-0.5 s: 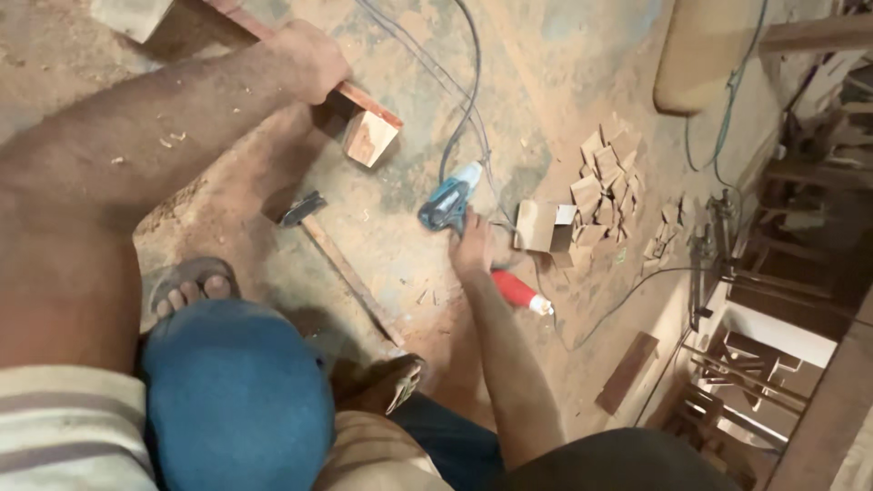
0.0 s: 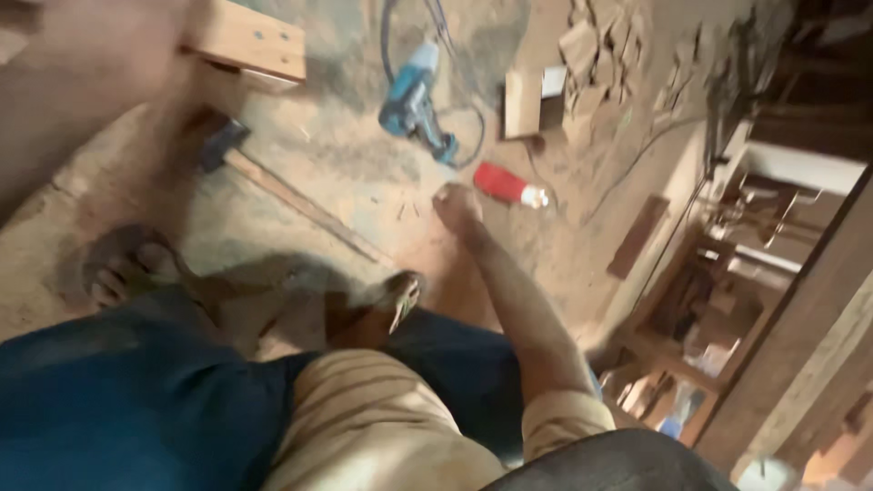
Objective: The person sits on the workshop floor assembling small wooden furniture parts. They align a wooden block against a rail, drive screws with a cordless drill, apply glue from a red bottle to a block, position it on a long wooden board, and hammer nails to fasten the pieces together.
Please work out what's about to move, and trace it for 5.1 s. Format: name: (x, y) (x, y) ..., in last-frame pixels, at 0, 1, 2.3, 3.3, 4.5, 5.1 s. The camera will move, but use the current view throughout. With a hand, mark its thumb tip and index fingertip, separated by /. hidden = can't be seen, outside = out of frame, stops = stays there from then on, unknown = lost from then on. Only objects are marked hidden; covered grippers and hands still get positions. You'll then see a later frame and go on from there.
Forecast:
blue power drill: (413, 104) (413, 104) (404, 98) (386, 124) (349, 110) (341, 122)
long wooden board with attached blocks: (177, 27) (46, 18) (46, 18) (46, 18) (69, 25) (83, 14)
small metal screw: hidden hidden (275, 89) (283, 95) (271, 97) (257, 96)
left hand: (204, 57)/(215, 30) (283, 238)/(314, 205) (272, 95)/(273, 85) (271, 101)/(274, 84) (277, 102)/(272, 80) (223, 70)/(229, 43)
right hand: (431, 191)/(436, 184) (303, 226)/(309, 207) (397, 128)/(434, 80) (387, 166)/(383, 126) (352, 153)/(359, 122) (354, 159)/(365, 133)

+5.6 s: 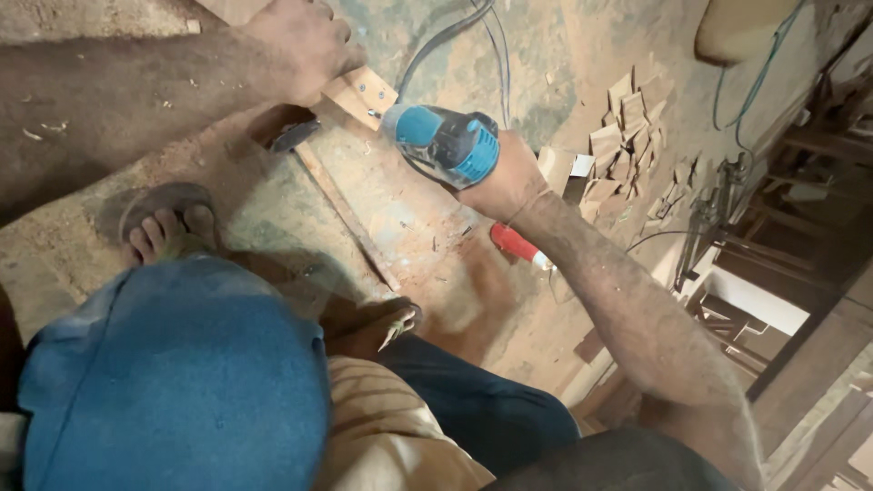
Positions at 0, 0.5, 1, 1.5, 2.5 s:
blue power drill: (445, 145) (439, 150) (432, 153) (429, 153) (424, 170)
long wooden board with attached blocks: (259, 16) (261, 26) (252, 22) (250, 25) outside
right hand: (438, 177)/(452, 149) (444, 182)/(454, 157) (426, 180)/(443, 156) (423, 177)/(439, 157) (427, 202)/(446, 186)

